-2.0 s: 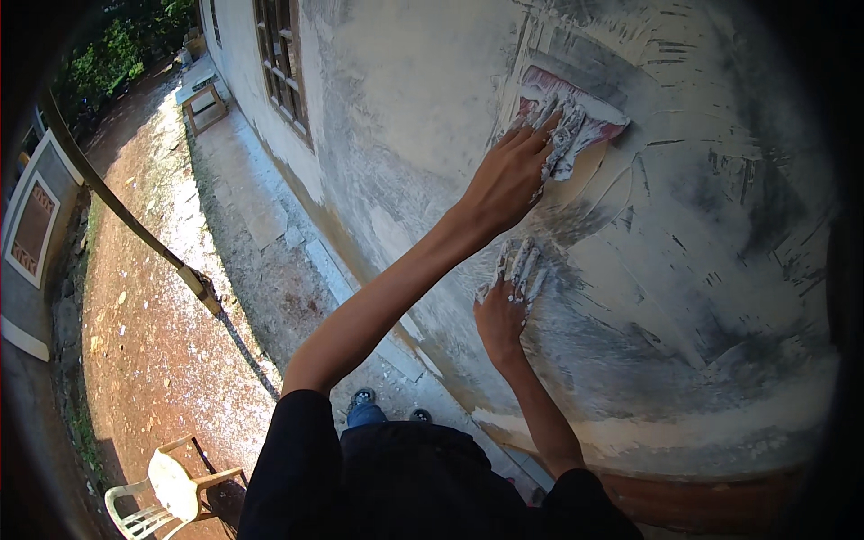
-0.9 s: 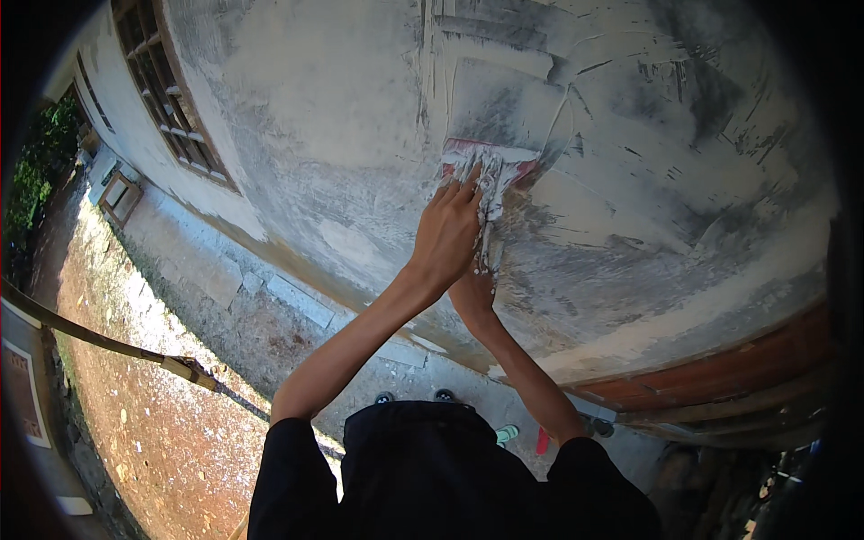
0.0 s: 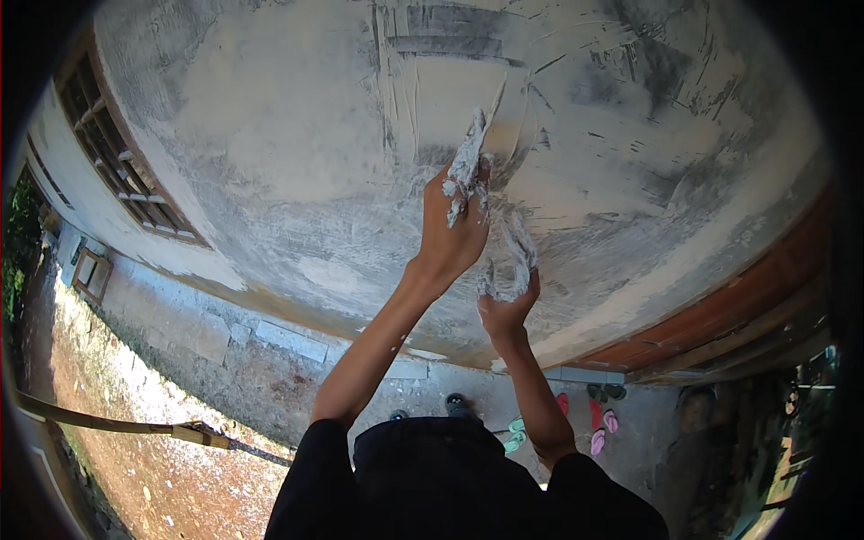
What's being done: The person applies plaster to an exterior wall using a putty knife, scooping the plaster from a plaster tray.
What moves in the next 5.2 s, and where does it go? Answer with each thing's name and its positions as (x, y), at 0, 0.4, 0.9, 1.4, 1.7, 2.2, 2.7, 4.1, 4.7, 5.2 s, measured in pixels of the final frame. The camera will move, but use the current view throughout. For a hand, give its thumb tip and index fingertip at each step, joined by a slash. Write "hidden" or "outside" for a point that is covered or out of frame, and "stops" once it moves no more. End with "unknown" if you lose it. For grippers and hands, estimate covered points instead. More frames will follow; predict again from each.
plaster-covered putty knife: (470, 151) (523, 170) (660, 179) (617, 174) (484, 160) (577, 91) (557, 54) (422, 74) (437, 19) (398, 126)
left hand: (475, 203)/(477, 164) (485, 230)/(501, 200) (481, 254)/(472, 221) (461, 270)/(433, 234) (464, 275)/(444, 245) (458, 277)/(437, 243) unknown
right hand: (476, 273)/(509, 232) (485, 243)/(523, 193) (625, 211)/(633, 207) (588, 210)/(597, 197) (468, 204)/(469, 195) (547, 150)/(555, 140) (539, 121)/(544, 95) (427, 121)/(419, 108) (436, 74)/(432, 62) (415, 166)/(399, 144)

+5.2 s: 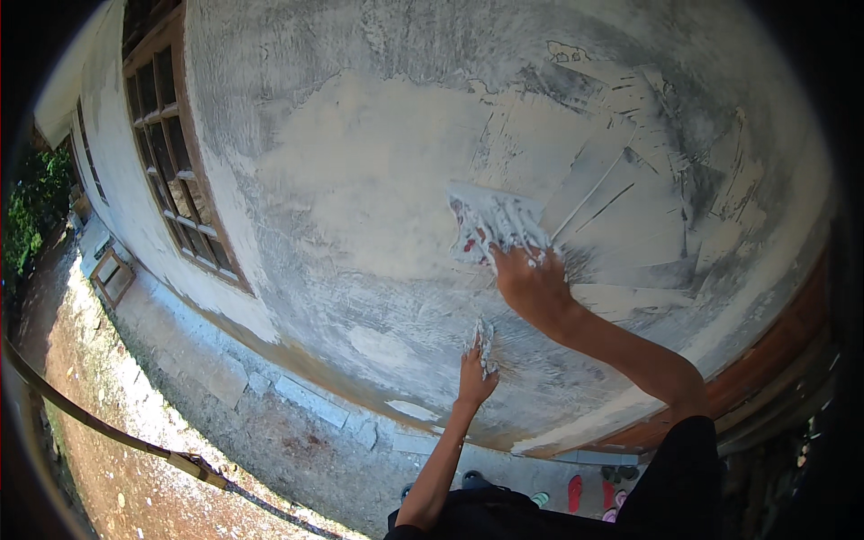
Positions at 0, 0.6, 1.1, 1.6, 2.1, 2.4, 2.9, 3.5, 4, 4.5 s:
plaster-covered putty knife: (495, 223) (487, 265) (497, 328) (616, 214) (721, 212) (672, 232) (735, 205) (664, 253) (498, 292) (652, 202)
right hand: (505, 261)/(496, 241) (502, 299)/(494, 279) (511, 350)/(505, 338) (598, 263)/(602, 244) (695, 253)/(704, 236) (646, 274)/(655, 260) (705, 247)/(717, 232) (656, 296)/(663, 276) (500, 326)/(499, 314) (626, 247)/(632, 239)

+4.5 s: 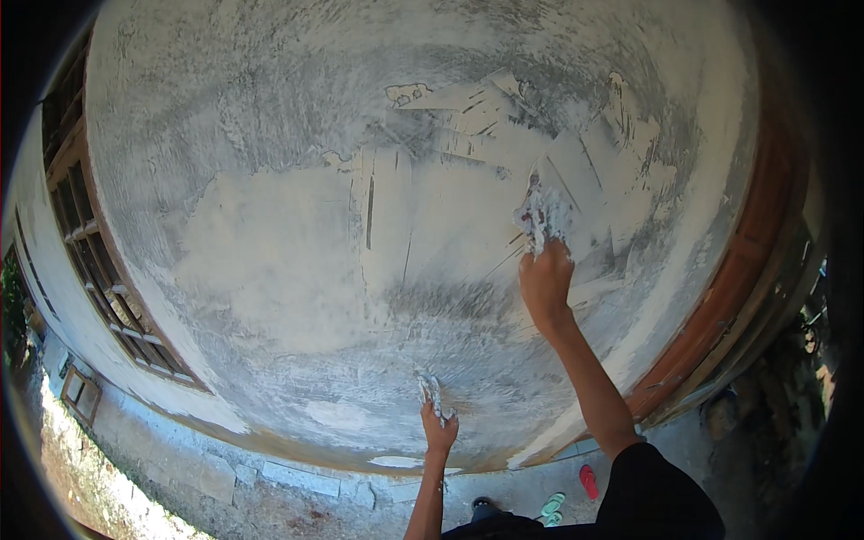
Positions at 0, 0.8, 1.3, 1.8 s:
plaster-covered putty knife: (545, 205) (527, 187) (519, 175) (344, 342)
right hand: (530, 259)/(535, 248) (505, 238)/(508, 226) (509, 236)/(515, 205) (352, 365)/(344, 354)

